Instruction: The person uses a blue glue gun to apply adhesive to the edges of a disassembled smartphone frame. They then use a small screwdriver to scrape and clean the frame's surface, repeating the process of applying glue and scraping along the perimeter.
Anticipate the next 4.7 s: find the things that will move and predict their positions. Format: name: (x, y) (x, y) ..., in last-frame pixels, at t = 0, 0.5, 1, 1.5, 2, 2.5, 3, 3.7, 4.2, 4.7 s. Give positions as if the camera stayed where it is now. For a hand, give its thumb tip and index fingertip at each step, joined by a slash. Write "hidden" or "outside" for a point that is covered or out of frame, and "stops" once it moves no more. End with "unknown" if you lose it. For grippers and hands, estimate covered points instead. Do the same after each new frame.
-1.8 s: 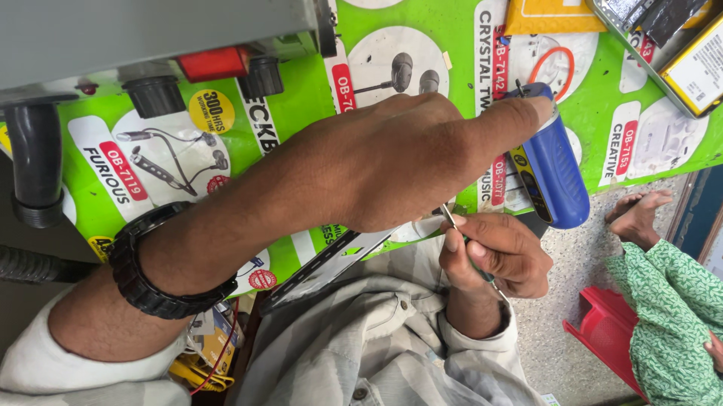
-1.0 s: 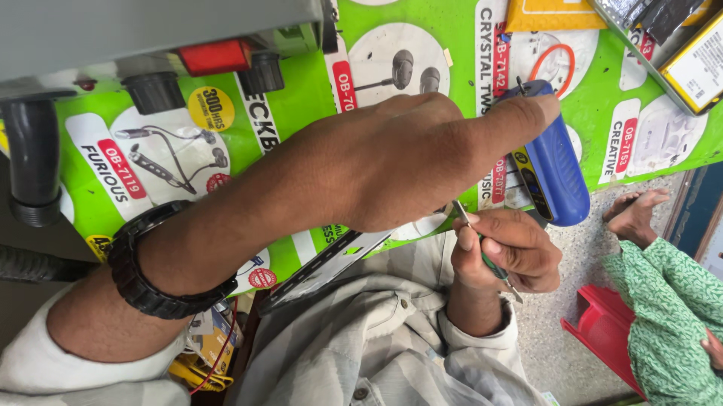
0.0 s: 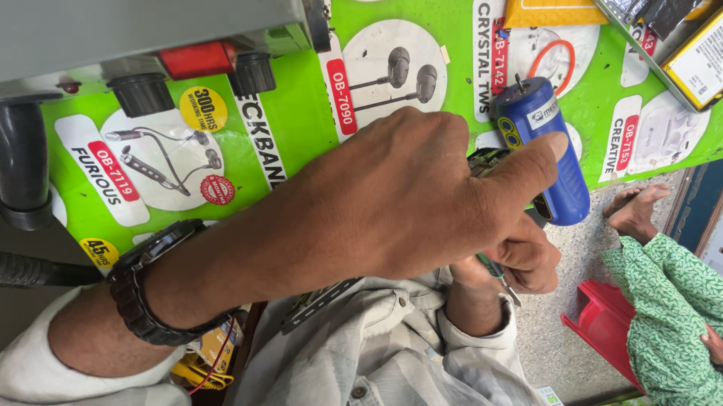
smartphone frame: (333, 286) (335, 288) (336, 286) (340, 285) (340, 277) (335, 283) (342, 292) (344, 287) (348, 281) (346, 281)
small green-handled scraper tool: (487, 262) (490, 259) (495, 257) (500, 254) (511, 256) (503, 258) (497, 256) (499, 251) (500, 261) (491, 273)
left hand: (504, 228)/(543, 145) (511, 236)/(540, 142) (507, 232)/(537, 143) (505, 210)/(548, 143) (489, 200)/(521, 145) (482, 213)/(516, 156) (509, 225)/(523, 152) (502, 206)/(519, 159) (494, 200)/(531, 136) (491, 228)/(529, 142)
right hand: (457, 221)/(483, 218) (456, 215)/(488, 221) (466, 213)/(500, 227) (469, 206)/(503, 229) (487, 217)/(518, 233) (469, 220)/(504, 231) (467, 210)/(501, 233) (477, 204)/(503, 228) (469, 217)/(499, 232) (452, 239)/(481, 244)

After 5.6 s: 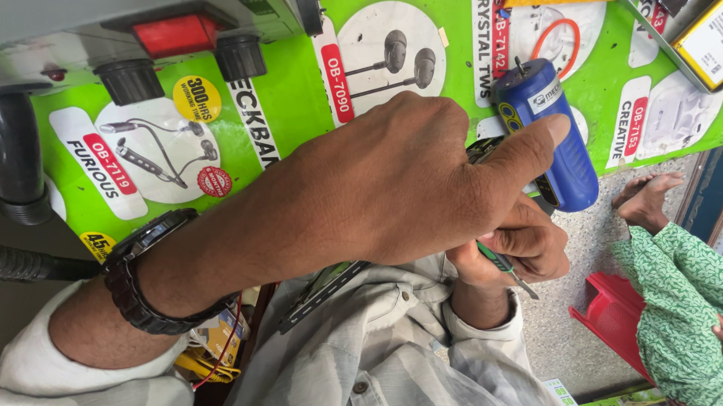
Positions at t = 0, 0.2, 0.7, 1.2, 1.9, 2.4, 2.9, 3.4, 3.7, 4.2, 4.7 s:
smartphone frame: (337, 273) (336, 273) (341, 272) (340, 272) (342, 275) (342, 272) (345, 271) (347, 269) (349, 265) (350, 258) (362, 238)
small green-handled scraper tool: (494, 257) (492, 257) (499, 258) (492, 261) (489, 262) (487, 265) (488, 264) (492, 263) (492, 259) (487, 266) (514, 245)
left hand: (500, 215)/(530, 118) (492, 204)/(536, 116) (499, 207)/(536, 118) (484, 198)/(528, 123) (497, 211)/(542, 124) (494, 201)/(550, 118) (494, 199)/(550, 117) (496, 193)/(551, 114) (483, 186)/(524, 115) (501, 193)/(551, 105) (488, 148)/(534, 72)
right hand: (453, 223)/(486, 228) (452, 226)/(486, 231) (460, 225)/(494, 232) (447, 230)/(484, 232) (446, 228)/(481, 238) (446, 228)/(476, 240) (446, 224)/(476, 238) (447, 227)/(480, 239) (451, 223)/(479, 233) (449, 221)/(477, 240) (484, 212)/(522, 228)

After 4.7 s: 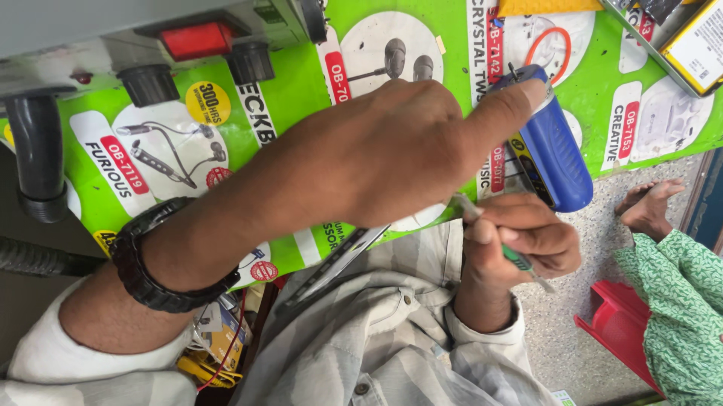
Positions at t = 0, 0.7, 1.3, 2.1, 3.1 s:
smartphone frame: (357, 239) (383, 216) (380, 215) (337, 264) (334, 267)
left hand: (476, 152)/(517, 80) (483, 115)/(523, 66) (492, 81)/(526, 97) (486, 194)/(542, 112) (485, 191)/(523, 126)
right hand: (476, 214)/(513, 229) (494, 227)/(527, 236) (489, 224)/(524, 234) (469, 215)/(500, 227) (478, 214)/(511, 224)

